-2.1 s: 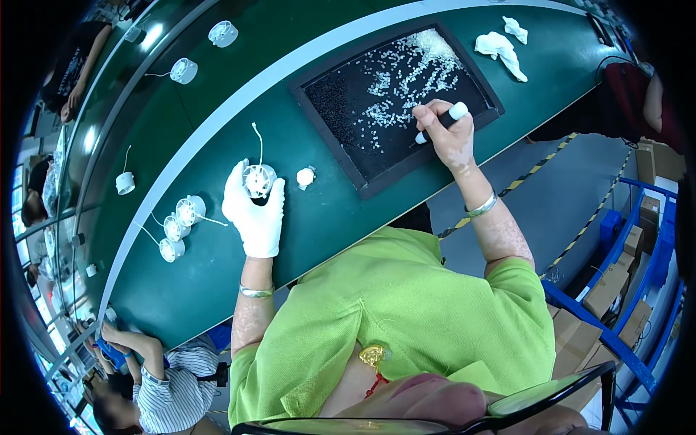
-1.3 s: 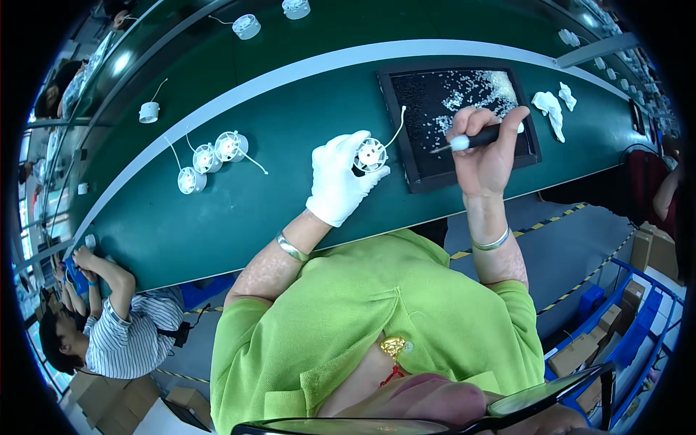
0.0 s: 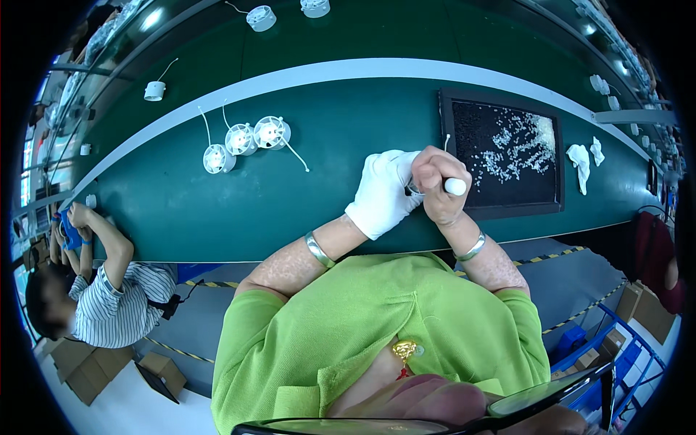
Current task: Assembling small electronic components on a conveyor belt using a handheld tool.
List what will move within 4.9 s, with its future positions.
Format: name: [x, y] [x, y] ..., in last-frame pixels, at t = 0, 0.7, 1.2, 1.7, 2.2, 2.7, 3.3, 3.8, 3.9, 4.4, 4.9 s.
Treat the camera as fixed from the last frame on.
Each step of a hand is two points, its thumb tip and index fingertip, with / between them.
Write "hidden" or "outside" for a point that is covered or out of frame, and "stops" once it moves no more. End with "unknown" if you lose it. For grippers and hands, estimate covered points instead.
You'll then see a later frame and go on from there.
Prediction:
black and white screwdriver: [446, 187] [556, 204] [546, 222] [546, 209] [388, 63] [476, 117] [534, 187] [555, 222] [554, 218] [540, 195] [534, 192]
white round fan with wire: [414, 185] [443, 92] [369, 55] [283, 31] stops
white round fan with wire: [261, 17] [261, 17] [261, 17] [261, 17] hidden hidden [403, 159] [390, 183] [388, 187] [378, 205] [383, 160]
white round fan with wire: [315, 5] [315, 5] [315, 5] [315, 5] [315, 5] [220, 29] [275, 72] [333, 125] stops
left hand: [416, 190]/[419, 170] [444, 107]/[422, 60] [394, 14]/[357, 4] [210, 15]/[180, 9] [239, 41]/[220, 12] [258, 32]/[248, 21] [410, 171]/[402, 131] [334, 141]/[319, 95] [323, 150]/[307, 106] [384, 214]/[398, 181] [394, 170]/[396, 134]
right hand: [414, 168]/[422, 180] [565, 181]/[539, 191] [547, 197]/[527, 214] [538, 179]/[518, 174] [351, 68]/[347, 52] [446, 102]/[440, 91] [516, 161]/[507, 148] [589, 235]/[554, 199] [585, 230]/[548, 204] [542, 174]/[527, 179] [533, 171]/[522, 175]

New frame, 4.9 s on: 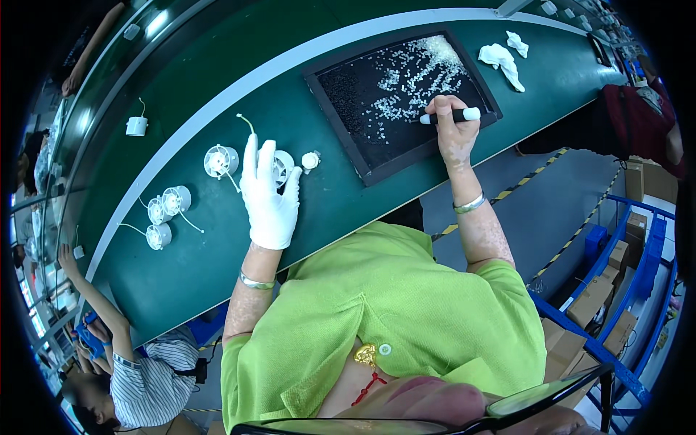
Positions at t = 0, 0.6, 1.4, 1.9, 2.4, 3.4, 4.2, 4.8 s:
black and white screwdriver: [450, 116] [446, 120] [445, 124] [391, 120] [344, 120] [337, 151] [449, 109] [461, 120]
white round fan with wire: [280, 169] [268, 161] [273, 170] [320, 160] [318, 161] [317, 168] [142, 109] [141, 135]
left hand: [296, 171]/[273, 141] [295, 185]/[241, 157] [296, 175]/[265, 155] [334, 176]/[316, 142] [337, 172]/[316, 141] [332, 176]/[319, 154] [169, 106]/[136, 100] [271, 32]/[252, 1]
right hand: [436, 96]/[430, 107] [432, 98]/[427, 120] [428, 103]/[425, 120] [443, 76]/[379, 129] [355, 85]/[339, 122] [294, 148]/[318, 159] [488, 93]/[442, 105] [494, 117]/[448, 118]

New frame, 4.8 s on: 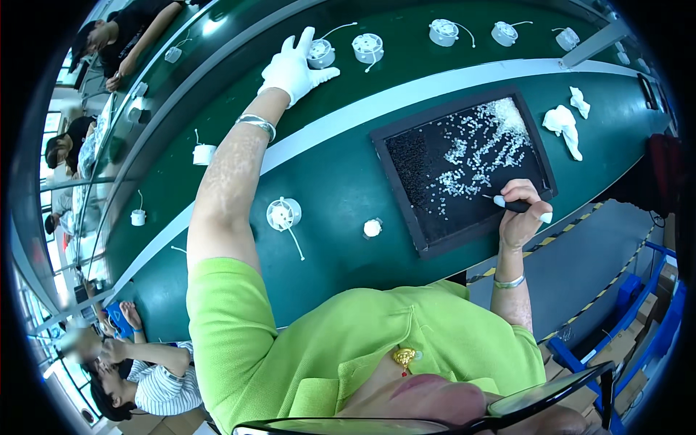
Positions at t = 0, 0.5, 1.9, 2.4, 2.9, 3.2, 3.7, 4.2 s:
black and white screwdriver: [520, 207] [517, 205] [530, 194] [514, 192] [510, 191] [501, 190] [503, 189] [460, 197]
white round fan with wire: [320, 52] [322, 55] [265, 205] stops
white round fan with wire: [368, 48] [368, 48] [368, 48] [359, 127] [350, 211] [344, 216] [335, 217] [386, 229]
left hand: [333, 70]/[312, 31] [335, 64]/[323, 44] [270, 208]/[247, 151] [312, 83]/[305, 67] [348, 213]/[331, 177] [350, 214]/[324, 186] [352, 217]/[323, 193] [397, 230]/[387, 200]
right hand: [551, 212]/[508, 199] [546, 208]/[506, 197] [533, 178]/[520, 181] [500, 179]/[497, 180] [492, 178]/[491, 180] [485, 177]/[481, 178] [482, 174]/[481, 178] [505, 166]/[450, 199]

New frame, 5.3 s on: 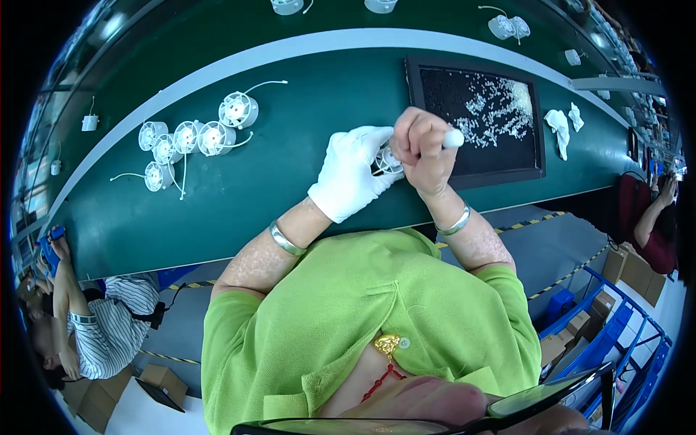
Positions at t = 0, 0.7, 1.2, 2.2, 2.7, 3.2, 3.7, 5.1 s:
black and white screwdriver: [435, 142] [517, 138] [534, 173] [510, 159] [503, 157] [476, 138] [448, 129] [524, 163]
white round fan with wire: [388, 159] [385, 138] [322, 99] [179, 42] [179, 42] [179, 42] [179, 42] hidden
white round fan with wire: [287, 3] [287, 3] [287, 3] [341, 147] [355, 148] [401, 148] [400, 150] hidden
left hand: [398, 169]/[393, 138] [395, 162]/[383, 109] [187, 11]/[163, 9] [333, 161]/[337, 118] [360, 163]/[342, 120] [399, 168]/[401, 129] [407, 165]/[402, 129] [155, 44]/[128, 48]
right hand: [433, 131]/[415, 152] [558, 122]/[512, 140] [545, 157]/[526, 162] [500, 135]/[493, 142] [490, 137]/[485, 140] [523, 119]/[466, 137] [471, 109]/[436, 128] [550, 155]/[516, 154]

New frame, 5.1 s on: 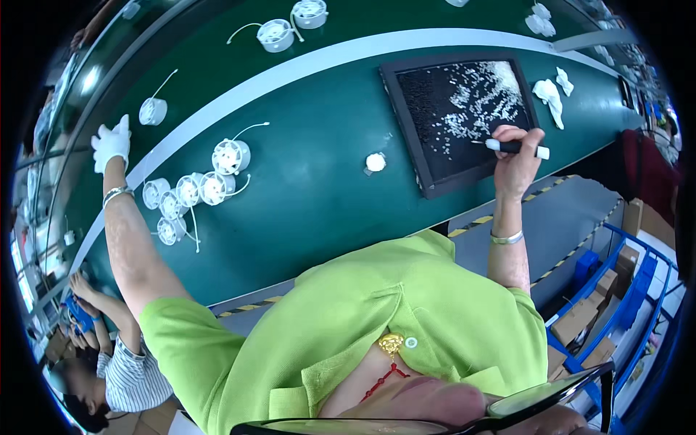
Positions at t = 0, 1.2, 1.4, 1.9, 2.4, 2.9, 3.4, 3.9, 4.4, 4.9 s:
black and white screwdriver: [513, 148] [487, 145] [486, 145] [493, 148] [488, 139] [430, 140] [405, 173] [480, 147] [535, 167] [522, 154]
white round fan with wire: [153, 111] [344, 182] [345, 183] [388, 185] [387, 175] [384, 176] [373, 184] [368, 168] [159, 60] [139, 83]
white round fan with wire: [310, 12] [310, 12] [310, 12] [310, 12] [310, 12] [310, 12] [310, 12] [310, 12] [205, 65] [146, 118]
left hand: [124, 117]/[100, 127] [336, 184]/[306, 154] [336, 183]/[308, 152] [372, 191]/[357, 152] [383, 182]/[378, 146] [393, 177]/[385, 145] [386, 176]/[379, 162] [403, 172]/[377, 122] [195, 44]/[169, 45] [163, 119]/[144, 105]
right hand: [539, 133]/[503, 140] [469, 129]/[462, 132] [467, 129]/[461, 132] [479, 128]/[472, 133] [520, 115]/[478, 136] [443, 113]/[417, 139] [369, 169]/[382, 168] [493, 108]/[467, 135] [544, 142]/[529, 162] [531, 129]/[518, 149]

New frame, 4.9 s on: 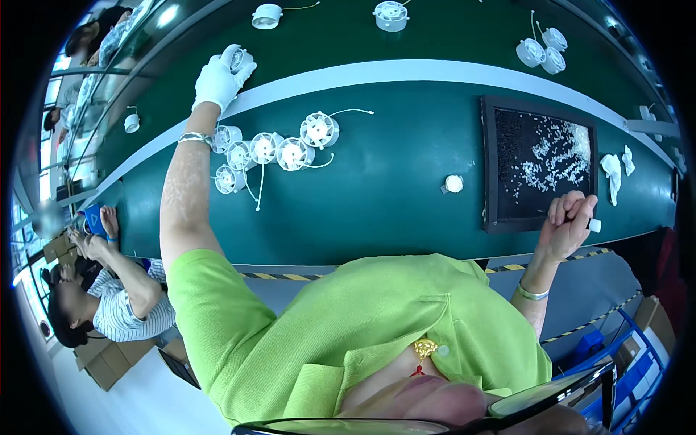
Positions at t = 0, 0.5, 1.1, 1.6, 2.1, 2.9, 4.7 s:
black and white screwdriver: [579, 221] [583, 236] [584, 236] [589, 240] [594, 219] [598, 213] hidden
white round fan with wire: [236, 60] [307, 62] [310, 107] stops
short wire with white connector: outside outside outside outside [388, 4] [221, 9] hidden
left hand: [253, 67]/[237, 47] [323, 80]/[312, 46] outside outside [330, 21]/[338, 12] [224, 16]/[227, 16] [73, 109]/[61, 123]
right hand: [594, 201]/[577, 215] [601, 217]/[581, 231] [599, 220]/[581, 231] [607, 236]/[588, 239] [614, 208]/[595, 216] [617, 197]/[599, 208] [619, 196]/[602, 209]

